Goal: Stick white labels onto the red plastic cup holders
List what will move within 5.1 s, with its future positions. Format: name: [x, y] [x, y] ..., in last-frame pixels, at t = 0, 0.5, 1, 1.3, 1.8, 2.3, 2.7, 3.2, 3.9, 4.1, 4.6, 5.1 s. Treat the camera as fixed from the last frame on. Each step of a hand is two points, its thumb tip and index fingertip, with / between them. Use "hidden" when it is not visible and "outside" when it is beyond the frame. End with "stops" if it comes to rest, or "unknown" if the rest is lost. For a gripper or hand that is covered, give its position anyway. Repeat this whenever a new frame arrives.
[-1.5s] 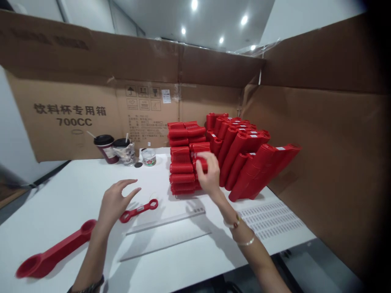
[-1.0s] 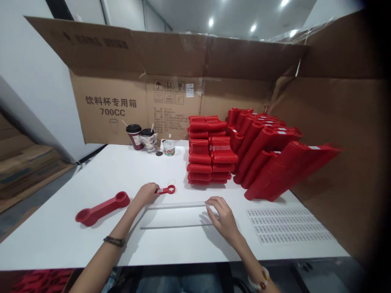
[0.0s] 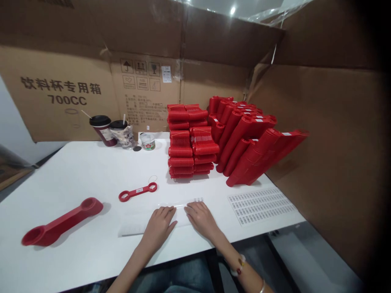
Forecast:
small stack of red plastic cup holders: [139, 191] [139, 191] [139, 191] [139, 191] [139, 191] [138, 193] [139, 192] [139, 193] [139, 193] [139, 193] [142, 188] [154, 160]
small white barcode label: hidden hidden hidden hidden hidden [180, 189] [190, 194] [192, 194] [191, 194] [189, 194] [186, 162] [182, 117]
left hand: [174, 219]/[177, 209] [174, 218]/[179, 207] [175, 218]/[180, 208] [174, 219]/[179, 208] [175, 221]/[180, 209] [141, 198]/[142, 191] [138, 194]/[134, 195] [139, 194]/[134, 195] [139, 194]/[134, 195] [139, 196]/[134, 197] [136, 192]/[137, 191] [147, 166]/[146, 149]
right hand: [189, 213]/[184, 210] [196, 196]/[195, 197] [201, 196]/[195, 192] [203, 195]/[198, 191] [203, 196]/[200, 183] [188, 212]/[185, 191] [197, 217]/[195, 196] [198, 217]/[197, 197] [197, 214]/[196, 197] [195, 215]/[194, 197] [161, 185]/[165, 167] [170, 144]/[184, 125]

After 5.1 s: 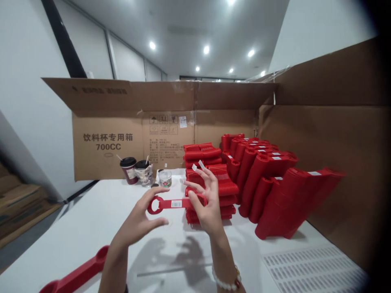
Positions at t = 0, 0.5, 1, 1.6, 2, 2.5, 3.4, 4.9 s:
small white barcode label: [184, 181] [194, 171] [203, 176] [206, 176] hidden hidden hidden hidden
small white barcode label: [194, 168] [202, 164] [212, 169] [213, 169] [214, 168] [206, 172] [192, 175] hidden
small white barcode label: [201, 164] [210, 165] [220, 170] [219, 168] [215, 168] [211, 168] [196, 171] hidden
left hand: [169, 212]/[168, 193] [157, 209]/[156, 203] [154, 215]/[157, 201] [156, 212]/[156, 201] [157, 210]/[158, 200] [163, 214]/[170, 204] [164, 216]/[170, 207] [163, 213]/[165, 205]
right hand: [191, 191]/[203, 171] [199, 194]/[212, 170] [202, 193]/[222, 175] [203, 191]/[221, 175] [203, 194]/[222, 174] [192, 192]/[209, 175] [182, 197]/[194, 176] [180, 198]/[189, 177]

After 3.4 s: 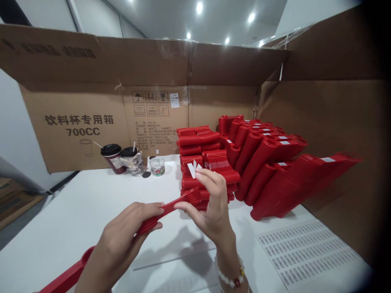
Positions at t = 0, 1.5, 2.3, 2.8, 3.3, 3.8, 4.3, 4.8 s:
small stack of red plastic cup holders: [169, 208] [169, 206] [166, 205] [160, 201] [163, 206] [173, 208] [163, 191] [169, 192]
small white barcode label: hidden hidden hidden hidden hidden hidden [199, 192] [180, 192]
small white barcode label: [191, 170] hidden hidden hidden hidden hidden [213, 174] [197, 172]
small white barcode label: [197, 165] hidden hidden hidden hidden hidden [228, 165] [201, 164]
left hand: [156, 223]/[163, 211] [155, 219]/[158, 207] [152, 219]/[155, 209] [144, 216]/[141, 206] [145, 222]/[143, 215] [153, 223]/[157, 207] [158, 194]/[160, 193] [169, 192]/[169, 192]
right hand: [179, 199]/[196, 174] [176, 199]/[188, 173] [184, 192]/[191, 170] [194, 190]/[199, 166] [203, 192]/[211, 171] [210, 200]/[235, 193] [210, 198]/[231, 173] [184, 189]/[203, 169]

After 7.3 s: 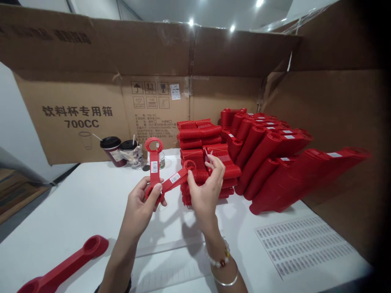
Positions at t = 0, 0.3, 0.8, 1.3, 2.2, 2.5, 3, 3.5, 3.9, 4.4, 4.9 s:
small stack of red plastic cup holders: [164, 181] [164, 180] [178, 181] [175, 185] [168, 182] [168, 182] [167, 182] [166, 180] [183, 188] [173, 180] [172, 181]
small white barcode label: [175, 177] [174, 176] [182, 180] [170, 171] [162, 168] [163, 168] [162, 168] [156, 166] hidden hidden hidden
small white barcode label: [208, 164] [210, 159] [211, 158] [194, 175] [179, 180] [179, 179] [178, 180] [176, 178] [182, 183] [171, 173] [170, 173]
small white barcode label: [207, 152] [214, 152] [217, 151] [210, 156] [195, 160] [195, 160] [194, 160] [212, 152] [211, 153] [182, 181] [179, 184]
left hand: [162, 182]/[161, 182] [162, 182]/[160, 181] [177, 193]/[182, 187] [174, 185]/[177, 181] [168, 180]/[170, 175] [168, 180]/[169, 175] [167, 182]/[169, 176] [163, 181]/[163, 172] [179, 198]/[184, 186] [175, 185]/[176, 181] [174, 187]/[177, 181]
right hand: [192, 170]/[206, 156] [197, 170]/[214, 159] [199, 174]/[217, 157] [199, 172]/[212, 159] [182, 176]/[196, 163] [183, 177]/[196, 164] [183, 176]/[194, 163] [198, 167]/[213, 155] [201, 168]/[212, 157] [184, 178]/[186, 183] [180, 180]/[183, 185]

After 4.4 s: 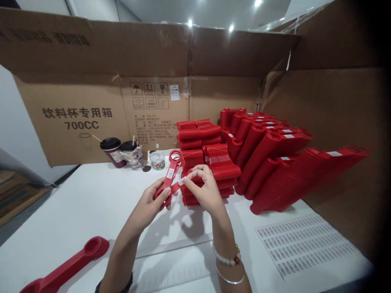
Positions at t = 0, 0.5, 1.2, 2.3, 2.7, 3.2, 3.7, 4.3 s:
small stack of red plastic cup holders: [173, 181] [172, 181] [174, 186] [153, 206] [138, 202] [137, 206] stops
white label sheet: [180, 263] [180, 263] [180, 263] [180, 263] [180, 263] [185, 260] [185, 238] [185, 254]
small white barcode label: [182, 181] [179, 184] [182, 190] hidden hidden hidden hidden hidden
left hand: [175, 186]/[176, 181] [174, 187]/[177, 182] [168, 198]/[175, 185] [158, 204]/[153, 214] [148, 199]/[143, 196] [165, 239]/[163, 232] [155, 242]/[162, 240] outside
right hand: [184, 179]/[186, 183] [180, 180]/[183, 185] [197, 169]/[201, 160] [156, 197]/[148, 200] [254, 284]/outside [223, 252]/[218, 248] [214, 230]/[208, 233] [235, 286]/[227, 282]

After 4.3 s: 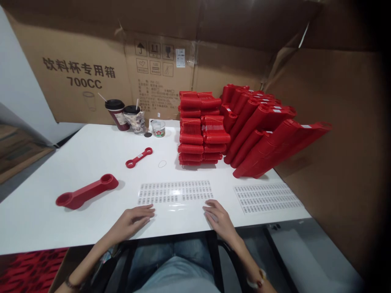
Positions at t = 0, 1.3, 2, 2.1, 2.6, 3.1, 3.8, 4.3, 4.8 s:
white label sheet: [175, 195] [174, 196] [171, 197] [172, 197] [165, 200] [155, 202] [155, 201] [164, 199] [164, 200]
left hand: [148, 215]/[154, 213] [181, 201]/[182, 189] [178, 204]/[180, 189] [173, 205]/[176, 187] [151, 208]/[156, 189] [171, 207]/[175, 190] [173, 207]/[175, 187] [152, 211]/[156, 186] [148, 209]/[152, 187]
right hand: [209, 211]/[203, 210] [182, 202]/[182, 192] [185, 201]/[189, 182] [189, 201]/[190, 184] [215, 189]/[218, 201] [191, 196]/[188, 197] [176, 207]/[176, 188] [182, 206]/[179, 188] [184, 209]/[181, 189]

